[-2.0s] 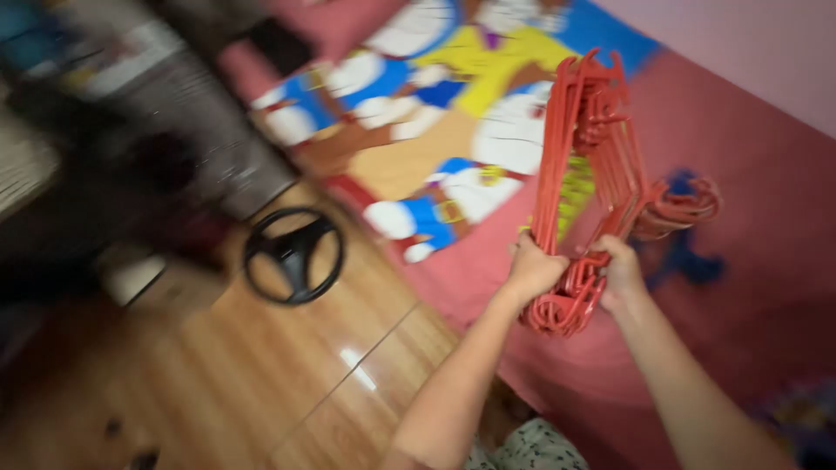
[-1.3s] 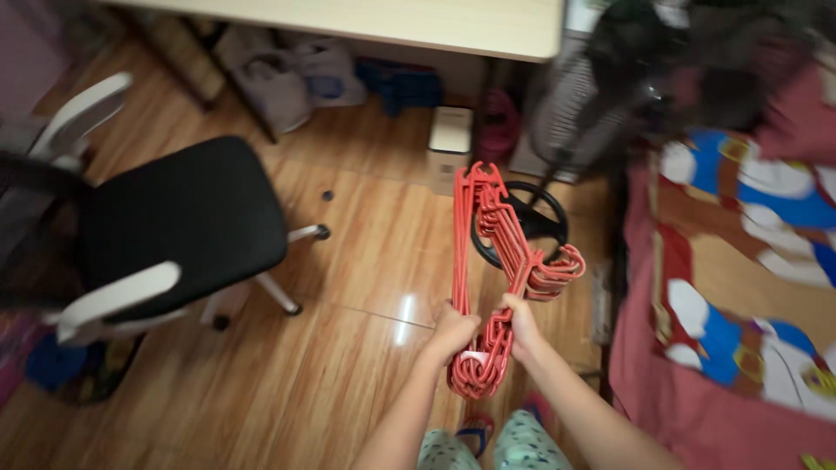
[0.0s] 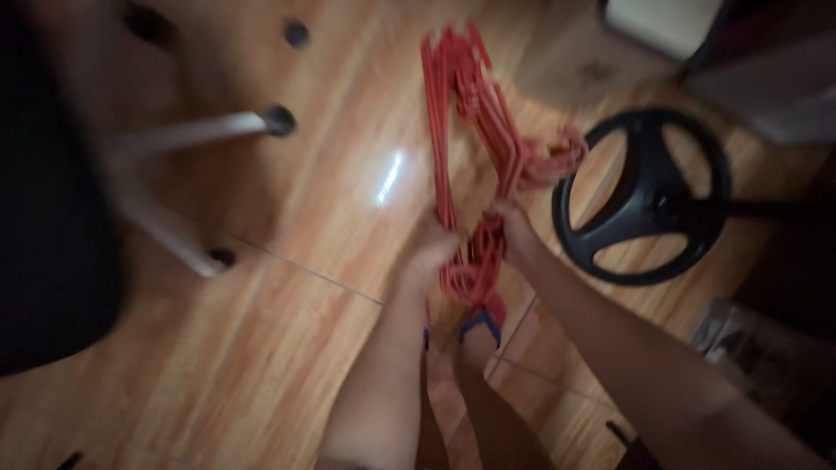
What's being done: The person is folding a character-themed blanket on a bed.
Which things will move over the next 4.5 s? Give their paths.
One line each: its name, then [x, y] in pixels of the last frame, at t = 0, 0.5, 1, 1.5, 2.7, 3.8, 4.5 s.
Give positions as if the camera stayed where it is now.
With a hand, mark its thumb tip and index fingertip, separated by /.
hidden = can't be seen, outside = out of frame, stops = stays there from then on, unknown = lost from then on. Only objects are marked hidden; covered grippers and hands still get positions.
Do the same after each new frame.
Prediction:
bunch of red hangers: [478, 163] [469, 169] [470, 159] [433, 181] stops
left hand: [462, 234]/[438, 202] [463, 212]/[436, 201] [464, 213]/[441, 199] [493, 191]/[456, 175] outside outside outside
right hand: [489, 209]/[495, 212] [472, 204]/[469, 205] [477, 193]/[476, 188] [532, 204]/[529, 197] unknown

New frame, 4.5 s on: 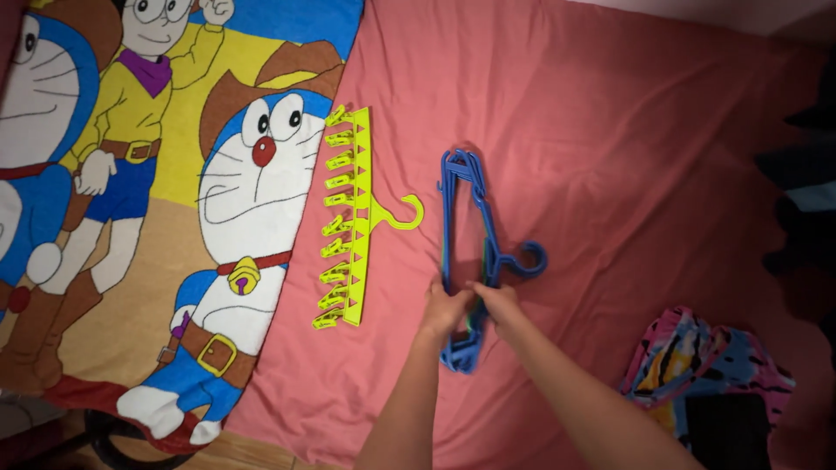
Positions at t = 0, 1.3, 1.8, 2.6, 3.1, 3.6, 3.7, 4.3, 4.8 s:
bunch of blue hangers: [472, 258] [448, 273] [312, 374] outside outside outside outside outside outside
lime green clip hanger: [353, 217] [348, 242] outside outside outside outside outside outside outside
left hand: [469, 290]/[433, 273] [383, 314]/[348, 305] outside outside outside outside outside outside outside
right hand: [473, 281]/[475, 285] [467, 298]/[467, 301] [349, 382]/[351, 386] outside outside outside outside outside outside

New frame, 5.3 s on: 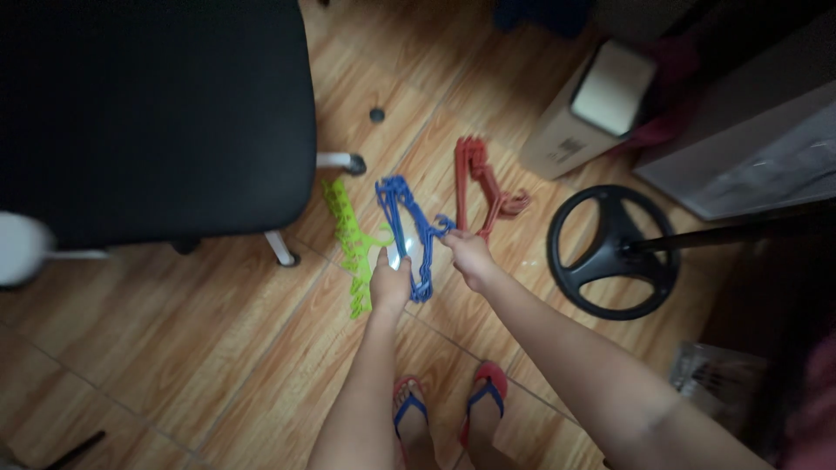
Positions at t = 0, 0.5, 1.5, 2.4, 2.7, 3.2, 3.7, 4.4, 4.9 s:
left hand: [407, 255]/[379, 246] [487, 266]/[456, 233] outside outside outside outside outside outside outside
right hand: [441, 236]/[440, 231] [630, 306]/[622, 286] outside outside outside outside outside outside outside

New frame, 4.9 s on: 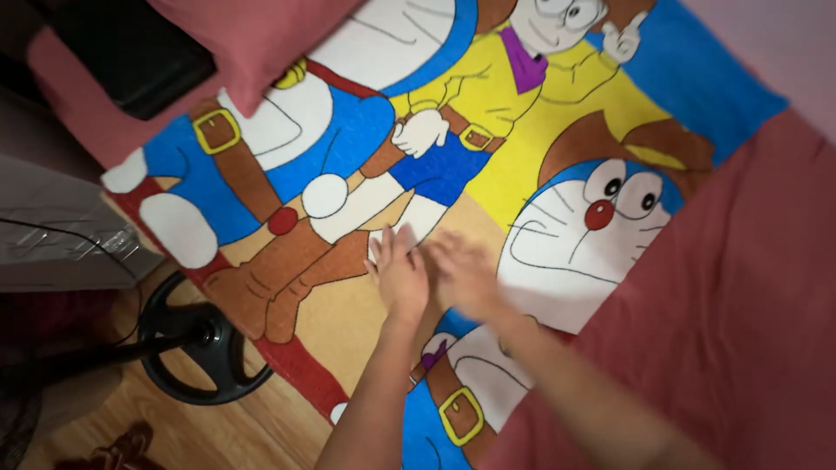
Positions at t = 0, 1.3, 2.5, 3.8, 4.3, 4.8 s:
Doraemon cartoon blanket: [451, 202] [451, 202] [453, 152] [451, 168] stops
left hand: [413, 251]/[401, 226] [533, 107]/[525, 81] [533, 101]/[533, 72] [559, 95]/[559, 64] [517, 236]/[508, 202] [399, 358]/[355, 335]
right hand: [443, 277]/[431, 245] [602, 98]/[611, 75] [759, 84]/[793, 82] [615, 141]/[641, 116] [557, 257]/[607, 248] [483, 355]/[518, 322]

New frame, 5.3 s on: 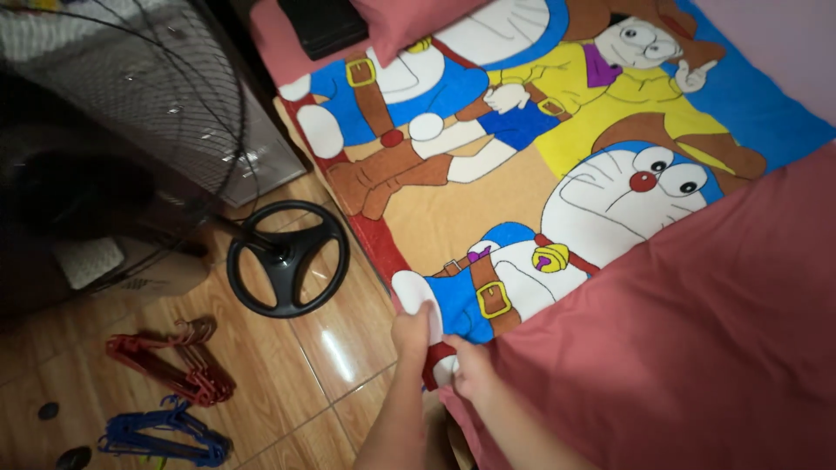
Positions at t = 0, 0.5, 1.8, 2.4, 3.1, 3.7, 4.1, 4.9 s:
Doraemon cartoon blanket: [529, 150] [543, 170] [695, 198] [604, 219] outside [735, 50] [624, 173] [565, 197]
left hand: [427, 302]/[413, 316] [435, 242]/[433, 245] [366, 131]/[371, 126] [448, 60]/[451, 50] unknown
right hand: [446, 334]/[445, 330] [563, 335]/[553, 328] outside outside outside outside outside outside

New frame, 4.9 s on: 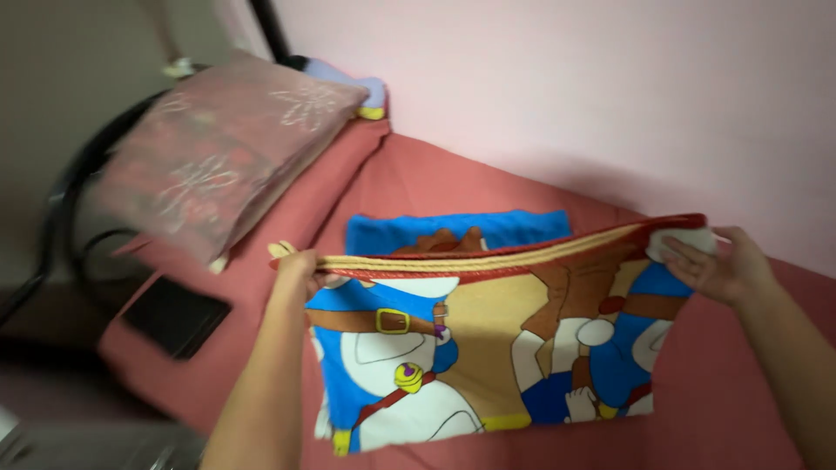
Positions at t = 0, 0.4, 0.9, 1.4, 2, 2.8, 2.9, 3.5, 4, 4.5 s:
Doraemon cartoon blanket: [490, 333] [462, 302] [463, 302] [467, 315] [483, 238] [509, 301] [512, 289] [508, 277] [504, 251] [492, 296]
left hand: [320, 254]/[321, 256] [353, 195]/[335, 194] [399, 299]/[385, 277] [352, 366]/[311, 376] [245, 253]/[256, 246] [237, 197]/[234, 199] [264, 229]/[254, 219] [225, 148]/[217, 157] [523, 120]/[486, 118] [526, 159]/[507, 114]
right hand: [711, 230]/[681, 234] [586, 220]/[619, 204] [526, 306]/[525, 289] [612, 377]/[635, 395] [716, 190]/[707, 193] [796, 186]/[780, 181] [799, 191]/[792, 189] [811, 122]/[811, 128] [543, 134]/[545, 131] [576, 223]/[571, 124]

